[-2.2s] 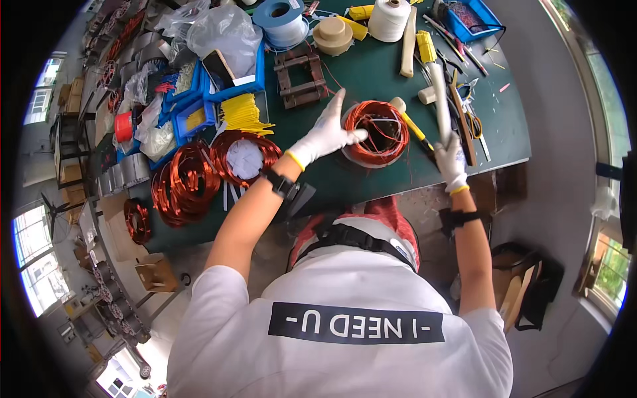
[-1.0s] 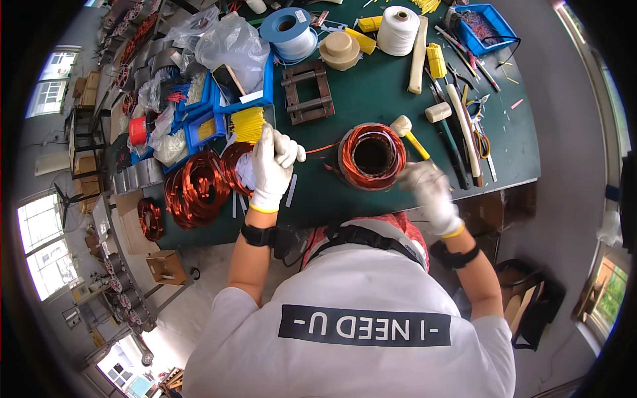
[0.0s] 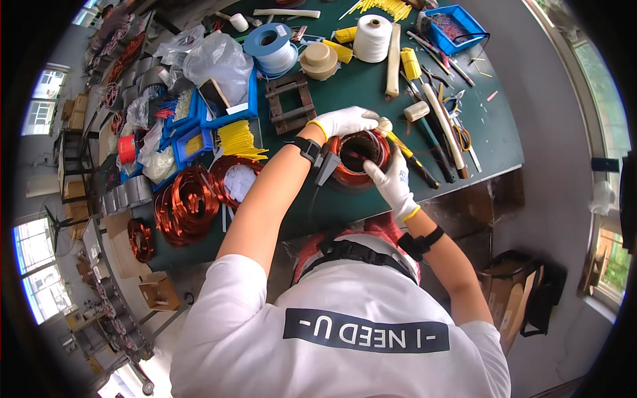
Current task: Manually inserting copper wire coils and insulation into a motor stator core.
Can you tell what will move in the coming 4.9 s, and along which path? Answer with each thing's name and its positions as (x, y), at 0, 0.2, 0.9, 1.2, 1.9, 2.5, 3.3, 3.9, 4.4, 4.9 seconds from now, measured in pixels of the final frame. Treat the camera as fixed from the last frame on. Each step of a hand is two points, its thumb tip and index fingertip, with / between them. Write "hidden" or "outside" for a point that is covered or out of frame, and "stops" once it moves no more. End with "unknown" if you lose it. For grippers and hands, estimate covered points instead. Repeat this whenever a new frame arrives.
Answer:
motor stator with copper windings: (358, 157) (355, 158) (349, 156) (349, 156) (340, 148) (346, 153) (364, 155) (363, 157) (359, 156) (370, 158)
yellow-handled mallet: (404, 150) (404, 150) (404, 150) (404, 150) (404, 150) (404, 150) (407, 143) (409, 140) (409, 127) (409, 127)
left hand: (376, 126)/(376, 120) (375, 127)/(382, 117) (170, 148)/(207, 143) (311, 177)/(299, 119) (381, 223)/(389, 148) (372, 158)/(377, 145) (283, 195)/(282, 187) (304, 182)/(304, 177) (305, 178)/(309, 175) (317, 166)/(319, 164)
right hand: (365, 165)/(391, 143) (375, 150)/(387, 138) (527, 142)/(514, 128) (399, 192)/(412, 137) (364, 165)/(361, 145) (356, 164)/(354, 158) (364, 161)/(359, 152) (419, 159)/(423, 143) (333, 174)/(350, 165) (356, 161)/(359, 165)

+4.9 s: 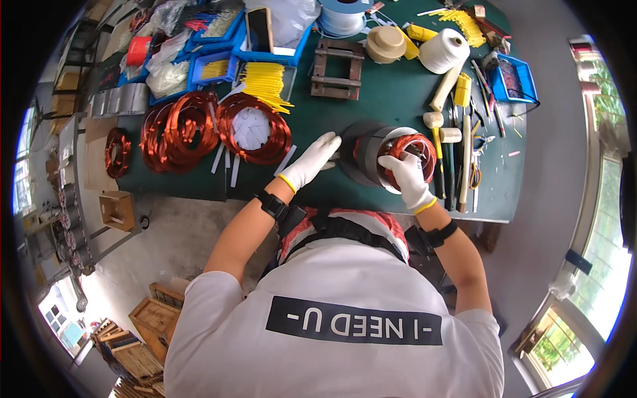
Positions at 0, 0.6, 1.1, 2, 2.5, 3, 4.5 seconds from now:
motor stator with copper windings: (395, 158) (418, 180) (406, 163) (380, 158) stops
left hand: (339, 142)/(339, 140) (390, 142)/(405, 157) (400, 148)/(389, 155) (370, 153)/(360, 130) unknown
right hand: (384, 157)/(384, 161) (439, 200)/(435, 190) (424, 196)/(414, 174) (396, 155)/(409, 149) (428, 188)/(426, 184) (402, 201)/(405, 197) (421, 181)/(427, 169)

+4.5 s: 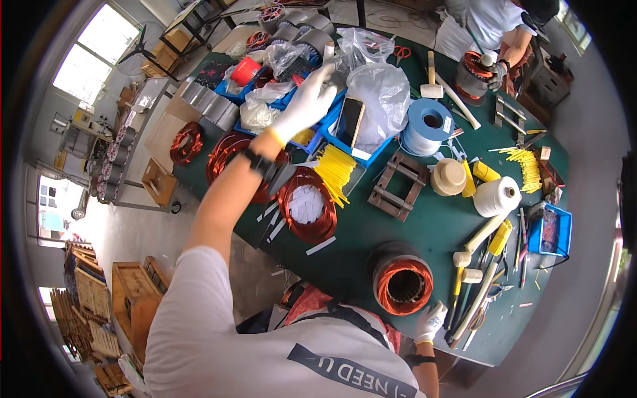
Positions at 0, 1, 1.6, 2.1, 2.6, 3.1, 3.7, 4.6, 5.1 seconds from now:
white insulation paper sheets: hidden hidden hidden hidden (323, 73) (462, 253) (429, 297) stops
white insulation paper sheets: hidden hidden hidden hidden hidden hidden hidden (378, 84) (338, 79)
left hand: (335, 91)/(331, 69) (372, 116)/(374, 111) (380, 125)/(383, 122) (374, 97)/(380, 98) (325, 73)/(329, 74) (448, 265)/(456, 260) (354, 73)/(355, 70) (382, 101)/(378, 97) (331, 73)/(330, 63)
right hand: (429, 308)/(438, 300) (416, 338)/(430, 335) (410, 333)/(422, 333) (412, 332)/(424, 331) (439, 328)/(448, 323) (445, 271)/(447, 258) (430, 309)/(435, 304) (432, 312)/(442, 306) (449, 316)/(457, 310)

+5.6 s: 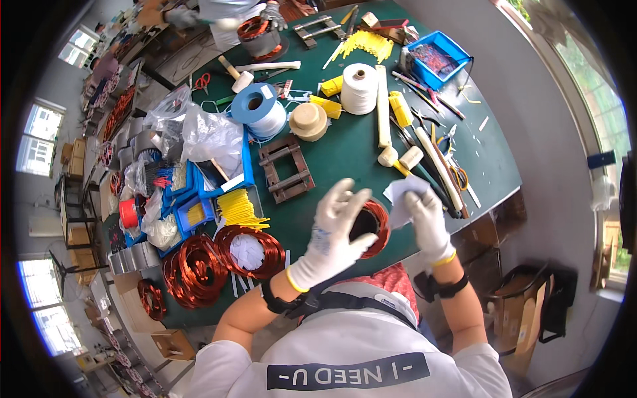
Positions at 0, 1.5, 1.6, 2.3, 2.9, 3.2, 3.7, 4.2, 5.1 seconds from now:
left hand: (366, 236)/(364, 192) (289, 279)/(284, 277) (275, 300)/(275, 298) (241, 359)/(244, 356) (248, 363)/(247, 355) (290, 299)/(290, 289) (295, 283)/(295, 268) (309, 278)/(310, 264) (320, 267)/(318, 262)
right hand: (407, 197)/(397, 190) (399, 328)/(404, 330) (388, 327)/(383, 334) (523, 323)/(522, 320) (498, 294)/(504, 293) (415, 325)/(420, 323) (378, 300)/(379, 301) (389, 276)/(384, 269) (386, 243)/(380, 236)

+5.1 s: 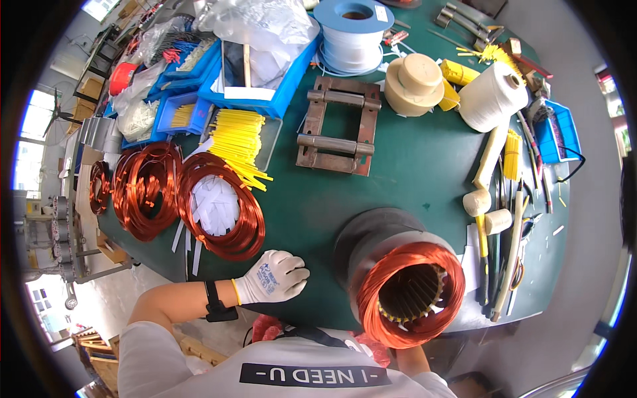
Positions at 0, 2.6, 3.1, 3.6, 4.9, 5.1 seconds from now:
motor stator with copper windings: (403, 284) (403, 284) (403, 284) (410, 250) (406, 268) (405, 293)
right hand: (382, 281)/(380, 269) (503, 393)/(525, 381) (451, 326)/(480, 300) (403, 294)/(426, 256) (404, 290)/(423, 250) (415, 291)/(433, 260)

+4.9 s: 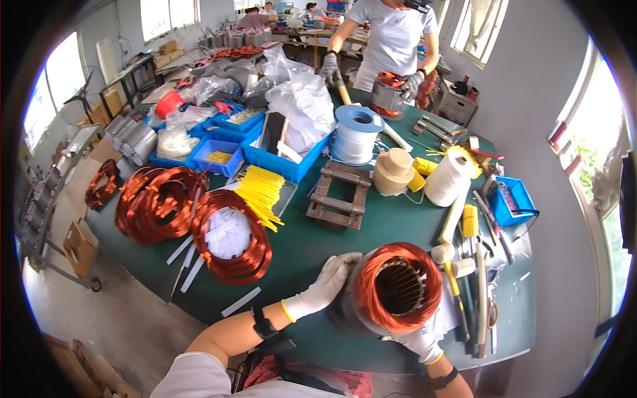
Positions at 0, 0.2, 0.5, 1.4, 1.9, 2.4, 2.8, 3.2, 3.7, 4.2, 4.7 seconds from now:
long white rod: (482, 294) (482, 294) (482, 294) (482, 294) (482, 294) (482, 294) (482, 294) (482, 294) (482, 282) (448, 327) (434, 313)
left hand: (344, 267)/(358, 255) (354, 287)/(354, 248) (399, 328)/(391, 314) (404, 323)/(387, 301) (399, 317)/(395, 290) (395, 317)/(401, 283) (407, 319)/(399, 290) (412, 322)/(405, 297) (403, 319)/(400, 300) (407, 315)/(398, 299) (401, 301)/(392, 299)
right hand: (388, 333)/(401, 300) (396, 342)/(412, 307) (428, 337)/(449, 315) (431, 332)/(448, 317) unknown

